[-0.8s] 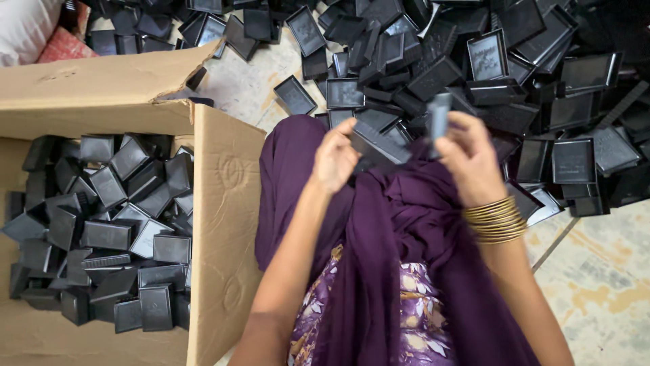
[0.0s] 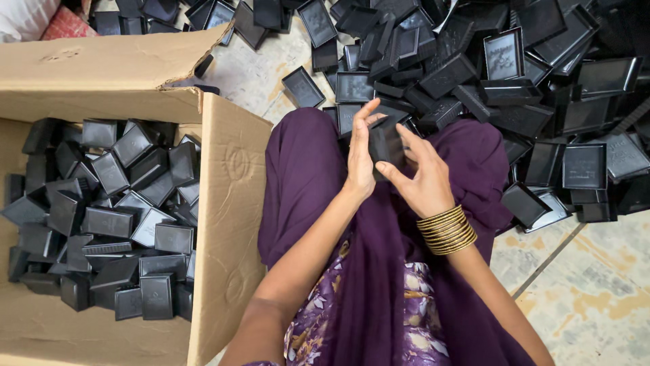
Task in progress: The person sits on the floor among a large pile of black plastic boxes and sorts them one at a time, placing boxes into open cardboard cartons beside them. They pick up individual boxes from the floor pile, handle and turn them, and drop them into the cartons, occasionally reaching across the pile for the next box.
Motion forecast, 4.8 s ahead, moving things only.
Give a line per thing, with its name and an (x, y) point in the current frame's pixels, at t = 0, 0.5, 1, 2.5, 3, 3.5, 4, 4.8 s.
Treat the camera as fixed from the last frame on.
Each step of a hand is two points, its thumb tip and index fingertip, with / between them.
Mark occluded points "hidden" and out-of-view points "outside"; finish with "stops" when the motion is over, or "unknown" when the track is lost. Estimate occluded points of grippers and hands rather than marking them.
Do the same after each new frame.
black plastic box half: (380, 147) (387, 147) (365, 149) hidden hidden hidden hidden hidden
black plastic box lid: (390, 144) (394, 142) (368, 144) hidden hidden hidden hidden hidden
black plastic box half: hidden hidden hidden (321, 109) (382, 150) (369, 123) (370, 127) (283, 133)
black plastic box lid: hidden hidden hidden hidden (403, 148) (386, 114) (376, 124) (285, 129)
left hand: (358, 122)/(376, 103) (368, 124)/(375, 119) (337, 135)/(328, 140) (295, 97)/(313, 74) (395, 124)/(405, 110) (345, 102)/(364, 83) (342, 103)/(363, 84) (264, 140)/(263, 126)
right hand: (379, 168)/(401, 125) (391, 164)/(404, 138) (390, 156)/(392, 138) (385, 62)/(387, 52) (405, 107)/(414, 103) (384, 143)/(403, 112) (375, 147)/(391, 116) (418, 163)/(418, 141)

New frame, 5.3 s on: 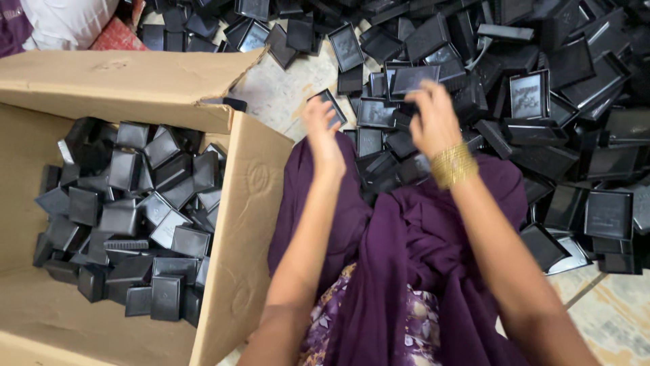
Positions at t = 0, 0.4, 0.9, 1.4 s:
black plastic box lid: (413, 79) (410, 85) (402, 135) (395, 146)
black plastic box half: (377, 113) (375, 111) (385, 146) (381, 153)
left hand: (321, 105)/(319, 93) (367, 112)/(371, 90) (393, 156)/(388, 133) (363, 129)/(384, 109)
right hand: (415, 120)/(409, 100) (423, 105)/(425, 83) (397, 156)/(415, 126) (388, 168)/(408, 130)

